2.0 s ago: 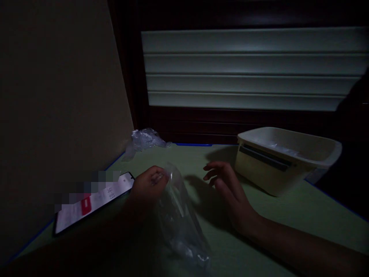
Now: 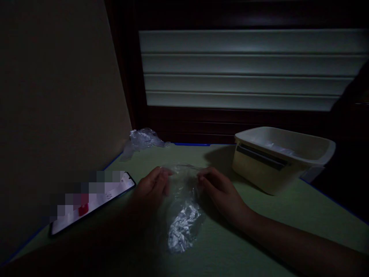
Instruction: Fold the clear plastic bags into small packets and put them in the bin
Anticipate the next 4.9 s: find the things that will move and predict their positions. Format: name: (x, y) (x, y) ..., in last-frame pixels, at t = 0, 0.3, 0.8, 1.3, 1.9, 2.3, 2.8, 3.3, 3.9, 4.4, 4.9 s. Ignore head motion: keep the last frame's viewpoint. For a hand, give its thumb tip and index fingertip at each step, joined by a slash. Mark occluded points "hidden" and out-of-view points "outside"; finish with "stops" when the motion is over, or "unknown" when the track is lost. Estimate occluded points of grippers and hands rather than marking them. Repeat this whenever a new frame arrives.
clear plastic glove-shaped bag: (183, 206) (188, 207) (195, 206) (199, 215) (194, 196) (192, 195) (191, 192) (190, 193) (188, 194) (192, 199) (191, 202)
left hand: (168, 171)/(172, 178) (178, 185)/(175, 188) (168, 174)/(165, 173) (180, 202)/(185, 187) (177, 194)/(179, 177) (178, 200)/(179, 183) (178, 200)/(179, 183) (177, 200)/(178, 183) (178, 199)/(178, 183) (180, 202)/(178, 183) (184, 216)/(175, 182)
right hand: (199, 178)/(199, 181) (210, 168)/(209, 171) (207, 164)/(206, 169) (203, 170)/(200, 161) (205, 170)/(201, 164) (196, 189)/(191, 191) (232, 186)/(232, 192) (235, 171)/(221, 165) (198, 223)/(191, 226) outside (188, 213)/(187, 184)

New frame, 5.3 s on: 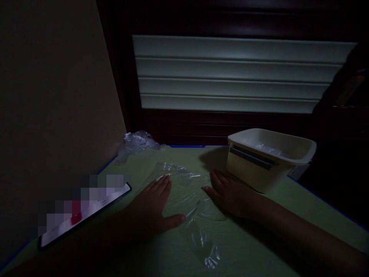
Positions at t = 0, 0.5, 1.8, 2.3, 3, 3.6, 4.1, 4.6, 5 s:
clear plastic glove-shaped bag: (189, 202) (185, 203) (192, 205) (188, 206) (191, 212) (195, 213) (193, 214) (197, 211) (191, 208)
right hand: (205, 188)/(208, 176) (186, 217)/(183, 188) (204, 177)/(201, 170) (176, 191)/(177, 175) (188, 189)/(181, 168) (204, 192)/(201, 175) (203, 198)/(200, 173) (215, 200)/(214, 180) (207, 234)/(199, 224)

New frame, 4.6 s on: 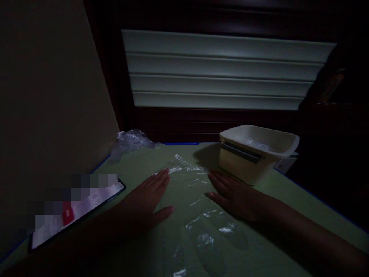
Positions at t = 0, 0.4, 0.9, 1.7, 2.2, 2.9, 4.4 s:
clear plastic glove-shaped bag: (190, 206) (184, 203) (187, 198) (188, 197) (188, 193) stops
left hand: (171, 209)/(170, 180) (170, 214)/(173, 187) (170, 215)/(175, 187) (171, 213)/(179, 199) (174, 230)/(179, 221) (177, 207)/(173, 218) (181, 220)/(183, 213)
right hand: (208, 194)/(207, 175) (198, 226)/(191, 217) (182, 260)/(190, 255) (181, 260)/(189, 255) (195, 209)/(199, 219) (202, 190)/(202, 195) (200, 232)/(185, 205)

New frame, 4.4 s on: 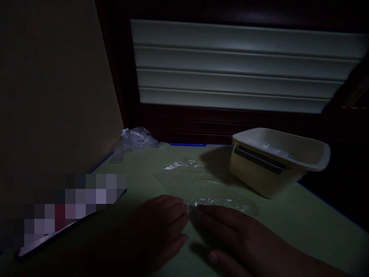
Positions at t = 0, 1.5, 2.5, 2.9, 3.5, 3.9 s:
clear plastic glove-shaped bag: (196, 200) (200, 205) (199, 204) (197, 204) (197, 204) (201, 210)
right hand: (210, 254)/(192, 217) (209, 272)/(210, 276) (205, 252)/(200, 256) (205, 231)/(197, 212) (206, 220)/(203, 218) (215, 217)/(208, 226)

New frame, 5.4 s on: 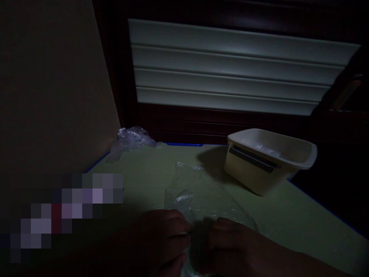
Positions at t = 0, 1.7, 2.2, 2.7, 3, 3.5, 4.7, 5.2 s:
clear plastic glove-shaped bag: (197, 209) (196, 207) (194, 207) (193, 204) (193, 202) (193, 206) stops
left hand: (182, 250)/(194, 252) (182, 226)/(180, 232) (189, 243)/(187, 244) (187, 238)/(187, 233) (186, 248)/(184, 244) (187, 246)/(184, 244) (184, 255)/(183, 258) (183, 250)/(183, 253)
right hand: outside (204, 230)/(200, 214) (215, 216)/(207, 186) (212, 243)/(186, 231) (206, 254)/(184, 225) (210, 230)/(198, 210) (215, 256)/(209, 266) (217, 255)/(209, 269)

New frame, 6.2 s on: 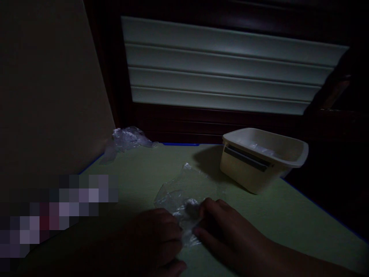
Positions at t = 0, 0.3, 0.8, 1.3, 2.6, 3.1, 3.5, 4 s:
clear plastic glove-shaped bag: (188, 203) (187, 203) (188, 201) (190, 203) (180, 208) (181, 207) (179, 204) (179, 205)
left hand: (183, 266)/(179, 258) (185, 257)/(171, 258) (183, 254)/(183, 255) (174, 221)/(171, 228) (177, 249)/(174, 253) (181, 255)/(178, 244) (175, 248)/(172, 254) (166, 223)/(168, 233)
right hand: (202, 231)/(202, 230) (201, 227)/(204, 226) (199, 240)/(195, 246) (197, 247)/(192, 249) (211, 232)/(208, 244) (211, 234)/(206, 242) (214, 240)/(207, 233) (217, 228)/(211, 229)

